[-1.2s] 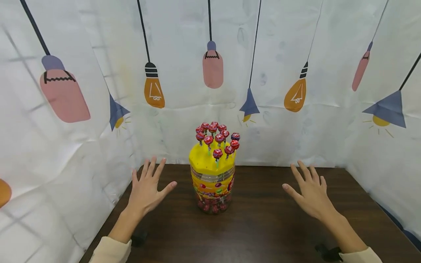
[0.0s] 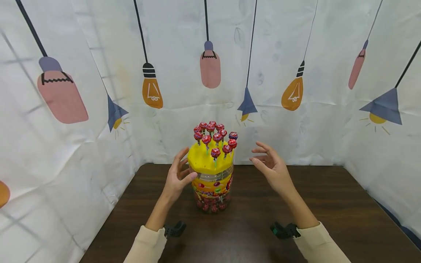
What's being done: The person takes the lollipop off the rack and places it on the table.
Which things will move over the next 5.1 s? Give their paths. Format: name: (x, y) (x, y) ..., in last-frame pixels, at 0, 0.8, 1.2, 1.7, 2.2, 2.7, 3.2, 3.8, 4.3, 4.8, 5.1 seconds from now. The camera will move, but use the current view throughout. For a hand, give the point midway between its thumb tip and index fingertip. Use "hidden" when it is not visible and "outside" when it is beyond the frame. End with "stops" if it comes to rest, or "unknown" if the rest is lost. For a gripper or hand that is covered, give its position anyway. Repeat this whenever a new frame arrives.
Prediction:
purple lollipop: (234, 136) (234, 136) (234, 136) (233, 136) (233, 135) (236, 130) (244, 137) (252, 152) (253, 164) (252, 171) (253, 173)
right hand: (249, 152) (237, 135) (233, 134) (228, 135) (227, 134) (229, 129) (237, 136) (244, 152) (246, 164) (246, 172) (248, 174)

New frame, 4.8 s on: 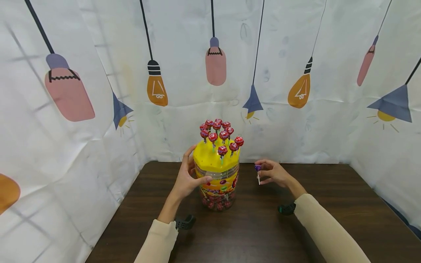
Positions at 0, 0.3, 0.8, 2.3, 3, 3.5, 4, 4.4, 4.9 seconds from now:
purple lollipop: (258, 169) (259, 171) (259, 174) (257, 177) stops
bright red lollipop with white stick: (239, 142) (239, 142) (239, 142) (239, 142) (239, 141) (241, 137) (257, 137) (262, 149) (263, 163)
right hand: (251, 170) (253, 172) (253, 175) (247, 147) (234, 143) (234, 137) (250, 137) (255, 149) (258, 164)

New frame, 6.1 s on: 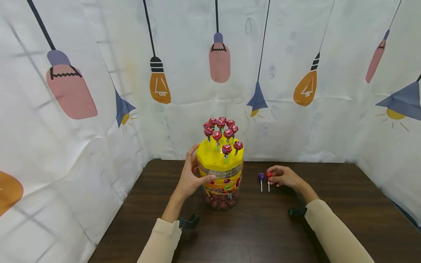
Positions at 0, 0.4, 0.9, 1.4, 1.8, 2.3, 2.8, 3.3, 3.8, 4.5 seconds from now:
dark red lollipop with yellow stick: (238, 145) (238, 145) (238, 145) (238, 145) (238, 145) (237, 147) (238, 140) (251, 141) (263, 152) (272, 160)
right hand: (263, 176) (262, 179) (266, 170) (254, 146) (239, 146) (231, 147) (231, 141) (244, 142) (257, 153) (266, 161)

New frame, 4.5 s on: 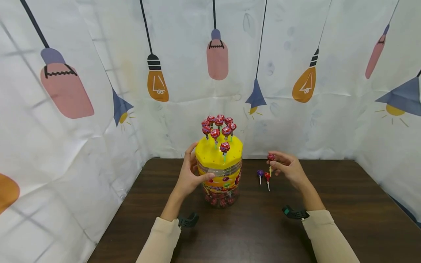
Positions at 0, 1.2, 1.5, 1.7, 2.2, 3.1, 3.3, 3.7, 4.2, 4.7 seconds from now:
dark red lollipop with yellow stick: (271, 158) (275, 171) (274, 173) (274, 173) (274, 175) stops
right hand: (265, 159) (269, 172) (268, 174) (268, 174) (268, 176) (262, 154) (253, 154) (232, 154) (219, 151) (217, 151)

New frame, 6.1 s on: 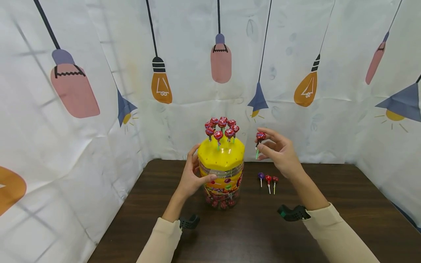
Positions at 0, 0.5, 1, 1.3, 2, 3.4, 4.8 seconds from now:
dark red lollipop with green stick: (261, 137) (272, 146) (279, 153) (282, 157) (283, 169) (282, 179) hidden
right hand: (252, 139) (264, 147) (273, 153) (275, 158) (276, 171) (275, 180) (232, 132)

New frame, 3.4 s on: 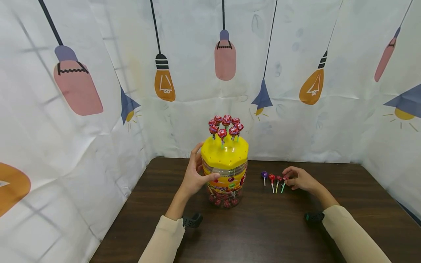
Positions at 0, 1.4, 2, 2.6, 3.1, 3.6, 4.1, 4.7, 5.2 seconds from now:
dark red lollipop with green stick: (239, 127) (239, 127) (239, 127) (241, 121) (245, 123) (253, 128) (264, 133) (280, 144) (290, 156)
right hand: (278, 179) (236, 131) (233, 128) (234, 123) (239, 125) (246, 130) (258, 135) (274, 147) (284, 158)

